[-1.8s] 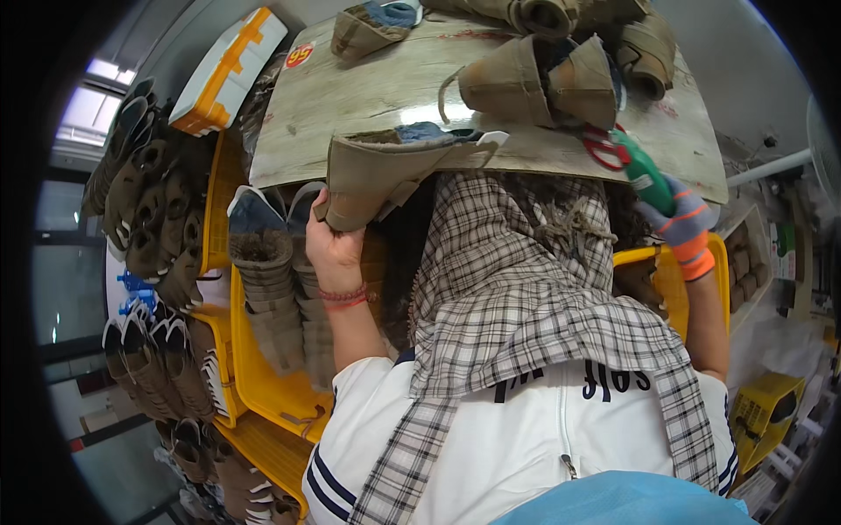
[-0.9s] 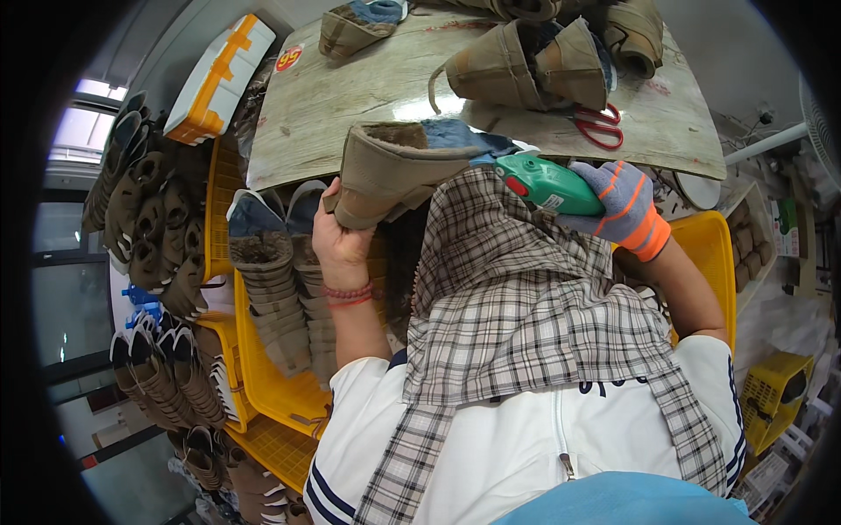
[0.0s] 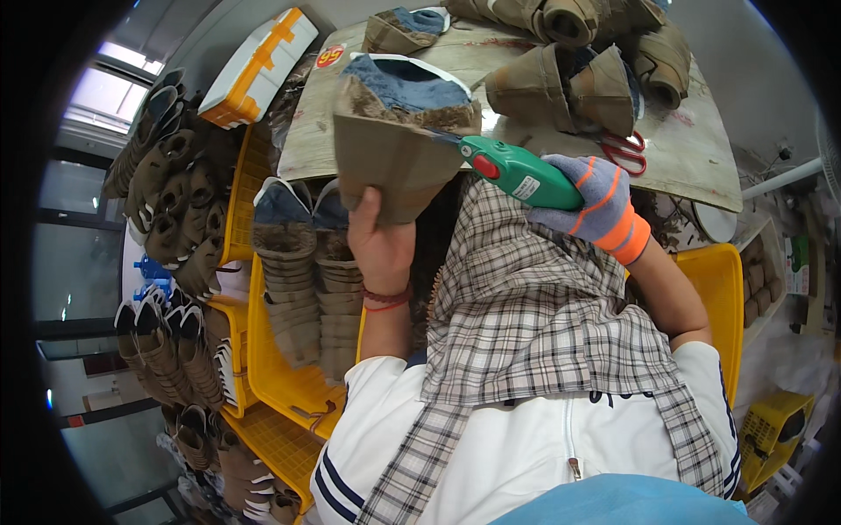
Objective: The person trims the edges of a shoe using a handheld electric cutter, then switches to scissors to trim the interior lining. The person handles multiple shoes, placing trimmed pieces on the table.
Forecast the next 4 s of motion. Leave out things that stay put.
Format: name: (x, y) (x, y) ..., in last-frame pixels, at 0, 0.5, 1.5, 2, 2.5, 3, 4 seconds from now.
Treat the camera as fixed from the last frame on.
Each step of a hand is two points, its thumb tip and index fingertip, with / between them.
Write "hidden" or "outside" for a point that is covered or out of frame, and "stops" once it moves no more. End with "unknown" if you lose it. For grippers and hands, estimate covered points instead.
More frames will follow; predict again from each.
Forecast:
green electric cutter: (520, 173) (519, 149) (543, 119) (576, 138) (577, 112) (607, 126) (592, 115)
brown fur-lined shoe upper: (397, 144) (382, 113) (453, 125) (383, 96) (480, 113) (427, 107) (490, 140)
left hand: (366, 194)/(358, 158) (437, 176)/(430, 157) (497, 217)/(498, 196) (407, 161)/(397, 141) (498, 197)/(502, 181) (447, 185)/(448, 166) (496, 225)/(501, 209)
right hand: (533, 216)/(543, 166) (524, 197)/(539, 150) (548, 151)/(553, 143) (577, 168)/(583, 161) (606, 120)/(582, 148) (622, 139)/(617, 160) (623, 121)/(589, 147)

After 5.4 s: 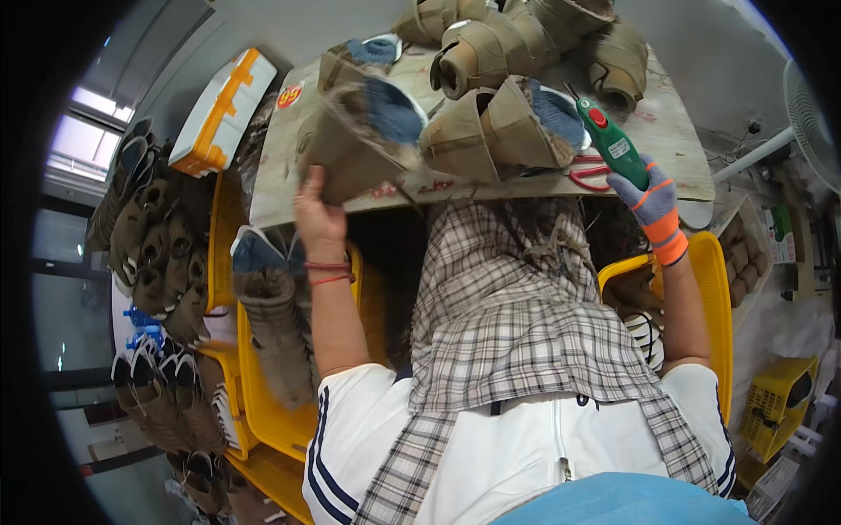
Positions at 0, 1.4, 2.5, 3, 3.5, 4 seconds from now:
green electric cutter: (615, 146) (520, 187) (483, 157) (486, 129) (540, 102) (593, 158)
brown fur-lined shoe upper: (357, 138) (360, 184) (299, 155) (361, 140) (341, 111) (318, 94)
left hand: (318, 169)/(315, 154) (292, 182)/(307, 148) (403, 193)/(398, 174) (436, 208)/(440, 185) (387, 169)/(371, 147) (444, 143)/(449, 140)
right hand: (608, 179)/(619, 161) (534, 224)/(555, 168) (491, 206)/(510, 147) (491, 171)/(503, 147) (539, 134)/(546, 128) (589, 189)/(598, 179)

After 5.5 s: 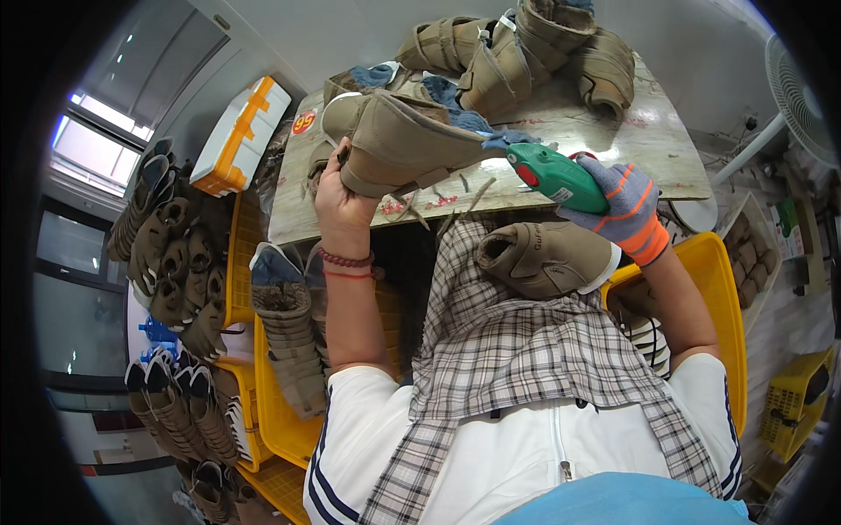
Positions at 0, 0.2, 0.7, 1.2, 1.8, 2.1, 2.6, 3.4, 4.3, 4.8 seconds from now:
green electric cutter: (556, 177) (547, 175) (521, 152) (507, 133) (506, 117) (510, 100) (598, 122) (565, 167) (543, 192) (522, 171)
brown fur-lined shoe upper: (407, 142) (403, 138) (390, 115) (393, 110) (410, 114) (433, 128) (368, 98) (386, 82) stops
brown fur-lined shoe upper: (440, 94) (440, 94) (440, 94) (440, 94) (440, 94) (440, 94) (440, 94) (365, 142) (410, 162) (405, 136)
left hand: (341, 141)/(357, 126) (337, 140)/(357, 120) (350, 158)/(352, 122) (435, 169)/(428, 156) (469, 186)/(466, 164) (474, 204)/(478, 184) (363, 118)/(351, 123) (309, 157)/(320, 144) (344, 165)/(353, 155) (355, 167)/(362, 138)
right hand: (568, 210)/(583, 159) (561, 208)/(577, 156) (531, 197)/(543, 145) (510, 178)/(528, 128) (511, 161)/(524, 135) (512, 137)/(522, 126) (596, 151)/(604, 144) (566, 200)/(583, 161) (554, 220)/(569, 174) (531, 210)/(541, 161)

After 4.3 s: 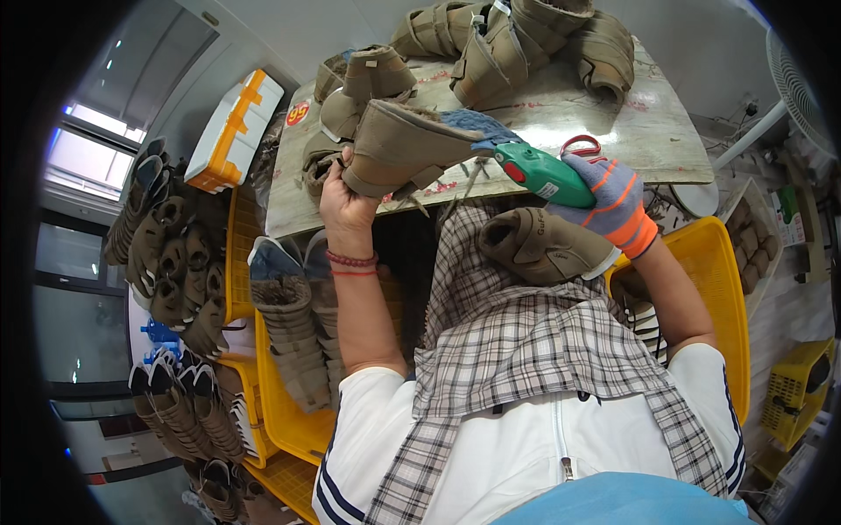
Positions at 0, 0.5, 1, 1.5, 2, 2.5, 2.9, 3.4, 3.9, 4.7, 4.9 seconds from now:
green electric cutter: (544, 176) (522, 155) (508, 129) (507, 107) (558, 94) (604, 132) (582, 141) (563, 159) (555, 162) (526, 120) (520, 113)
brown fur-lined shoe upper: (405, 147) (399, 121) (393, 103) (403, 104) (375, 84) (288, 125) stops
brown fur-lined shoe upper: (486, 68) (486, 68) (486, 68) (486, 68) (486, 68) (490, 58) (443, 79) (423, 118) (446, 120) (438, 77) (428, 72)
left hand: (339, 154)/(348, 144) (350, 155)/(356, 125) (426, 163)/(423, 146) (459, 176)/(458, 155) (410, 140)/(401, 126) (483, 94)/(477, 94) (397, 94)/(406, 85) (358, 129)/(375, 114) (383, 124)/(404, 111) (423, 128)/(423, 104) (446, 137)/(445, 122)
right hand: (556, 204)/(570, 157) (532, 195)/(542, 144) (511, 174)/(523, 120) (509, 149)/(520, 116) (559, 128)/(570, 108) (602, 157)/(612, 149) (579, 171)/(599, 140) (576, 189)/(585, 150) (565, 191)/(575, 151) (527, 155)/(542, 117) (525, 150)/(541, 112)

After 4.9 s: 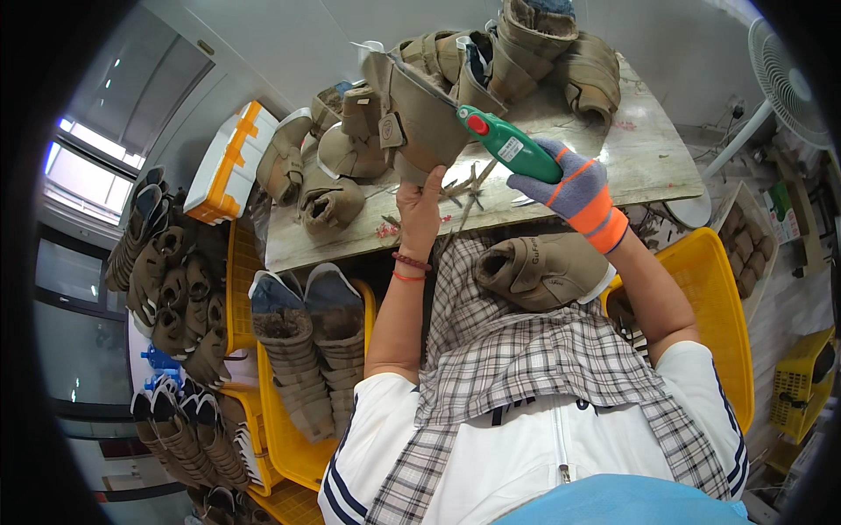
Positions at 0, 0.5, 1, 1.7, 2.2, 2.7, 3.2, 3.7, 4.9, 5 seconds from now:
green electric cutter: (510, 147) (511, 130) (533, 126) (610, 161) (643, 182) (596, 217) (593, 199) (573, 194) (528, 146) (527, 141)
brown fur-lined shoe upper: (418, 118) (424, 122) (444, 129) (452, 127) (496, 267) stops
brown fur-lined shoe upper: (541, 270) (541, 270) (541, 270) (541, 270) (548, 258) (472, 164) (467, 146) (471, 141) (407, 105) (408, 106)
left hand: (439, 173)/(437, 158) (471, 193)/(472, 173) (479, 206)/(478, 191) (479, 224)/(467, 217) (508, 281)/(509, 267) (401, 162)/(412, 160) (405, 146)/(416, 145) (408, 144)/(422, 136) (450, 180)/(444, 170) (458, 183)/(454, 172)
right hand: (515, 184)/(530, 144) (510, 166)/(528, 137) (531, 156)/(545, 140) (607, 184)/(617, 175) (634, 206)/(645, 197) (599, 243)/(616, 206) (599, 226)/(616, 185) (576, 225)/(597, 180) (527, 189)/(543, 145) (528, 183)/(542, 144)

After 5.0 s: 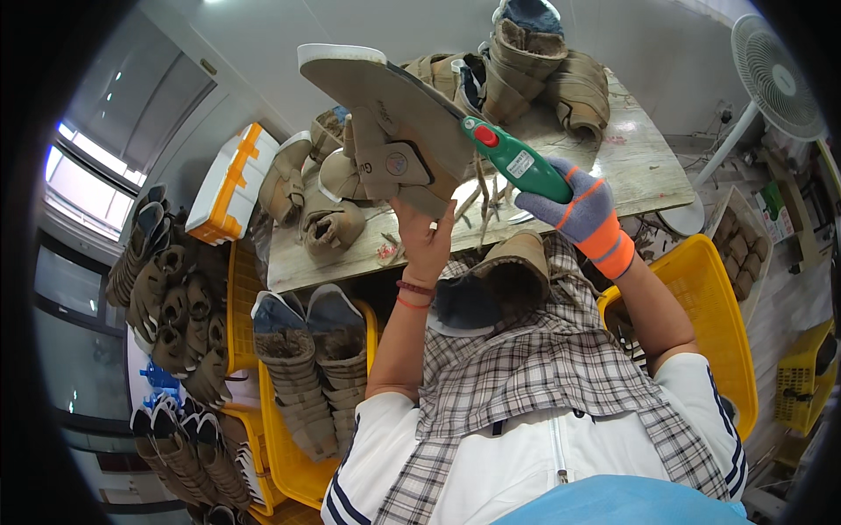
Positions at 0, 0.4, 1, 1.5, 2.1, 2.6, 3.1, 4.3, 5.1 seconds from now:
green electric cutter: (518, 161) (528, 149) (614, 168) (633, 206) (622, 205) (564, 199) (554, 226) (533, 180) (545, 162)
brown fur-lined shoe upper: (493, 283) (493, 283) (493, 283) (439, 176) (363, 93) stops
brown fur-lined shoe upper: (405, 131) (442, 145) (335, 147) (328, 166) stops
brown fur-lined shoe upper: (468, 87) (468, 87) (468, 87) (472, 99) (474, 109) (413, 163) (428, 174) (449, 142) (461, 137)
left hand: (454, 205)/(449, 194) (472, 231)/(476, 217) (385, 194)/(351, 174) (388, 188)/(387, 176) (477, 130)/(469, 124) (345, 158)/(362, 142) (366, 170)/(369, 165) (430, 184)/(435, 159) (492, 226)/(495, 209)
right hand: (520, 202)/(533, 164) (530, 187)/(535, 164) (611, 192)/(614, 190) (632, 223)/(632, 226) (619, 223)/(621, 222) (567, 229)/(582, 190) (562, 258)/(574, 217) (533, 215)/(548, 177) (543, 196)/(553, 177)

